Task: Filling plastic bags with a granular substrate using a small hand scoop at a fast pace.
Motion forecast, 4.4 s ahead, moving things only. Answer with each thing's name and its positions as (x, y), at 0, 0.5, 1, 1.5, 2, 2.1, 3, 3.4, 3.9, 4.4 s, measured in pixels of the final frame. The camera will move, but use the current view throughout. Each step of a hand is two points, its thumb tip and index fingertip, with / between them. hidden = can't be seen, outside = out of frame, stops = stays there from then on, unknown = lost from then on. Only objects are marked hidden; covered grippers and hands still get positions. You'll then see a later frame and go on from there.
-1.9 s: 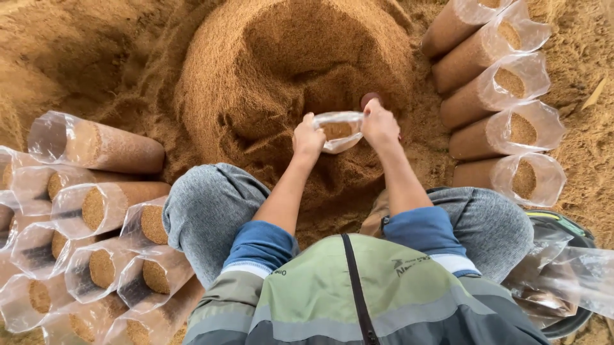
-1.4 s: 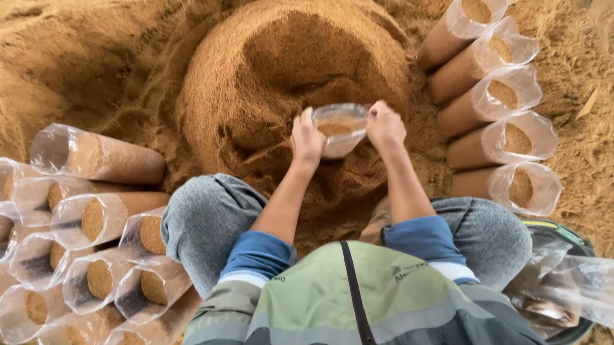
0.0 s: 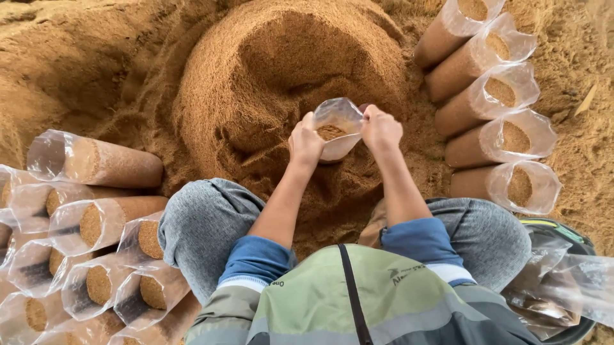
pink plastic hand scoop: (366, 108) (366, 108) (366, 108) (366, 108) (366, 108) (366, 108) (366, 108) (366, 108) (366, 108) (364, 122)
left hand: (314, 129)/(313, 109) (311, 122)/(312, 124) (319, 140)/(307, 121) (318, 132)/(311, 114) (314, 130)/(314, 119) (313, 128)/(314, 113) (317, 132)/(309, 108) (314, 131)/(306, 102) (318, 128)/(308, 101) (267, 137)/(263, 121)
right hand: (365, 119)/(365, 120) (362, 119)/(364, 120) (361, 132)/(365, 128) (364, 125)/(363, 123) (364, 122)/(366, 123) (366, 117)/(369, 119) (362, 125)/(365, 123) (363, 124)/(366, 122) (360, 118)/(365, 118) (372, 133)/(375, 129)

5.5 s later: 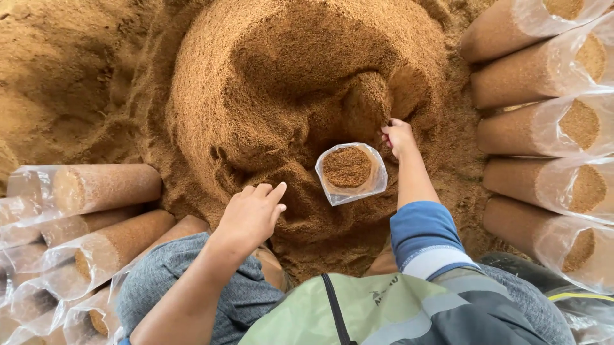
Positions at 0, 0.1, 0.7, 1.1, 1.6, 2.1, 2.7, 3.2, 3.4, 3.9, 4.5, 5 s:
clear plastic bag of substrate: (349, 172) (349, 172) (347, 174) (353, 179) (342, 175) (349, 184) (349, 184) (349, 184) (349, 184) (349, 184) (354, 162) (347, 188)
pink plastic hand scoop: (378, 113) (380, 113) (390, 121) (392, 157) (379, 169) (373, 179) (411, 162) (381, 146) (372, 141) (396, 143) (374, 162) (423, 142)
left hand: (281, 207)/(283, 187) (281, 207)/(283, 187) (318, 205)/(316, 200) (361, 179)/(355, 175) (320, 184)/(322, 179) (97, 161)/(109, 153) (70, 168)/(42, 146) (117, 153)/(102, 130) (119, 153)/(106, 129) (235, 179)/(245, 174) (359, 197)/(361, 190) (264, 221)/(269, 195)
right hand: (384, 127)/(385, 121) (385, 126)/(387, 120) (400, 131)/(402, 118) (407, 175)/(406, 160) (403, 186)/(397, 189) (393, 180)/(394, 174) (432, 179)/(430, 175) (381, 157)/(383, 147) (380, 154)/(385, 141) (413, 150)/(409, 150) (396, 169)/(396, 160) (440, 154)/(437, 152)

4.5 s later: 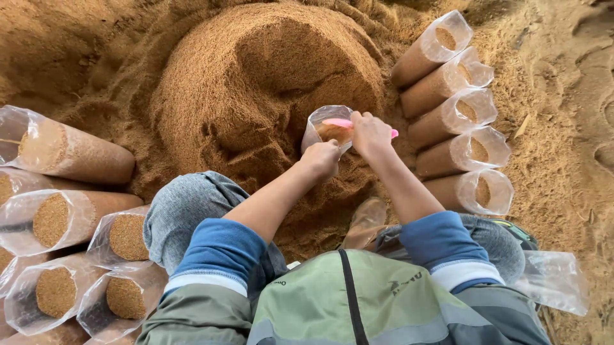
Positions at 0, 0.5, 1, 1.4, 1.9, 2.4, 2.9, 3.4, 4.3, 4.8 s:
pink plastic hand scoop: (344, 125) (374, 125) (337, 145) (338, 122) (363, 105) (340, 125) (381, 120) (347, 135) (361, 104) (344, 123)
left hand: (332, 158)/(333, 155) (277, 129)/(279, 114) (258, 138)/(254, 127) (263, 134)/(262, 124) (269, 126)/(267, 125) (269, 130)/(266, 130) (261, 133)/(260, 123) (258, 136)/(254, 128) (274, 129)/(272, 128) (272, 131)/(270, 129)
right hand: (361, 130)/(360, 125) (387, 133)/(384, 135) (336, 142)/(339, 137) (345, 128)/(346, 122) (377, 115)/(373, 106) (358, 130)/(355, 123) (395, 137)/(393, 136) (345, 133)/(350, 127) (374, 116)/(372, 107) (363, 134)/(361, 129)

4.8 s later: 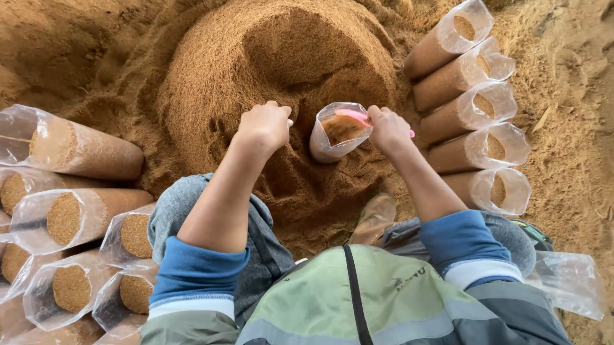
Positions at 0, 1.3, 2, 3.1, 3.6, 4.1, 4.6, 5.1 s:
pink plastic hand scoop: (357, 117) (343, 181) (359, 145) (336, 193) (320, 184) (314, 161) (351, 131) (360, 101)
left hand: (287, 125)/(285, 123) (277, 126)/(277, 119) (277, 123)/(275, 124) (262, 128)/(263, 120) (266, 133)/(267, 123) (273, 131)/(272, 129) (274, 130)/(273, 126) (273, 127)/(270, 124)
right hand: (377, 129)/(374, 123) (343, 182)/(343, 172) (379, 150)/(370, 140) (347, 196)/(347, 198) (319, 183)/(318, 175) (323, 167)/(319, 159) (363, 142)/(357, 133) (376, 119)/(374, 110)

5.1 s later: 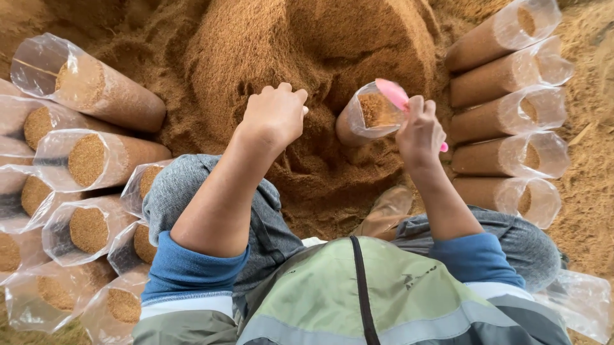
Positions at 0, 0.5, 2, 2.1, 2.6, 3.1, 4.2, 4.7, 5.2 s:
pink plastic hand scoop: (398, 98) (341, 161) (367, 133) (382, 128) (413, 104) (415, 93) (393, 99) stops
left hand: (302, 111)/(299, 107) (298, 111)/(299, 104) (307, 115)/(307, 114) (310, 117)/(308, 116) (333, 139)/(330, 129) (362, 122)/(343, 102) (355, 115)/(351, 101) (355, 113)/(355, 106) (355, 110)/(348, 118)
right hand: (411, 121)/(411, 111) (345, 176)/(344, 172) (372, 147)/(372, 136) (386, 142)/(388, 131) (421, 124)/(422, 112) (396, 114)/(415, 112) (392, 123)/(396, 119) (394, 121)/(398, 119) (397, 124)/(399, 120)

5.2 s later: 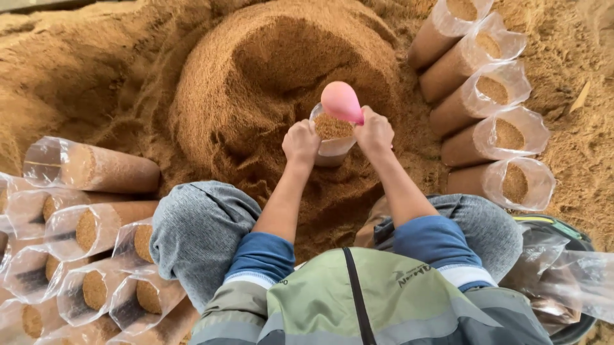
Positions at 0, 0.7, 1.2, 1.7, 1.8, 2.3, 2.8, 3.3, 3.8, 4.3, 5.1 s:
clear plastic bag of substrate: (332, 134) (334, 142) (336, 139) (335, 129) (337, 125) (330, 131) (333, 136) (336, 130) (333, 134) (330, 133) (289, 115)
pink plastic hand scoop: (343, 104) (349, 102) (348, 101) (348, 93) (351, 87) (348, 99) (347, 101) (348, 95) (349, 105) (340, 83) (306, 179)
left hand: (310, 124)/(310, 132) (316, 127)/(307, 112) (316, 136)/(302, 114) (317, 130)/(302, 106) (318, 126)/(302, 102) (313, 132)/(303, 109) (313, 127)/(313, 127) (312, 126)/(310, 117) (320, 132)/(306, 110) (309, 125)/(299, 95) (209, 163)/(218, 146)
right hand: (356, 124)/(358, 120) (356, 120)/(363, 116) (357, 123)/(361, 119) (353, 120)/(359, 115) (353, 115)/(360, 110) (355, 122)/(360, 115) (359, 125)/(361, 120) (357, 121)/(361, 116) (359, 124)/(362, 117) (346, 111)/(349, 102) (313, 184)/(312, 185)

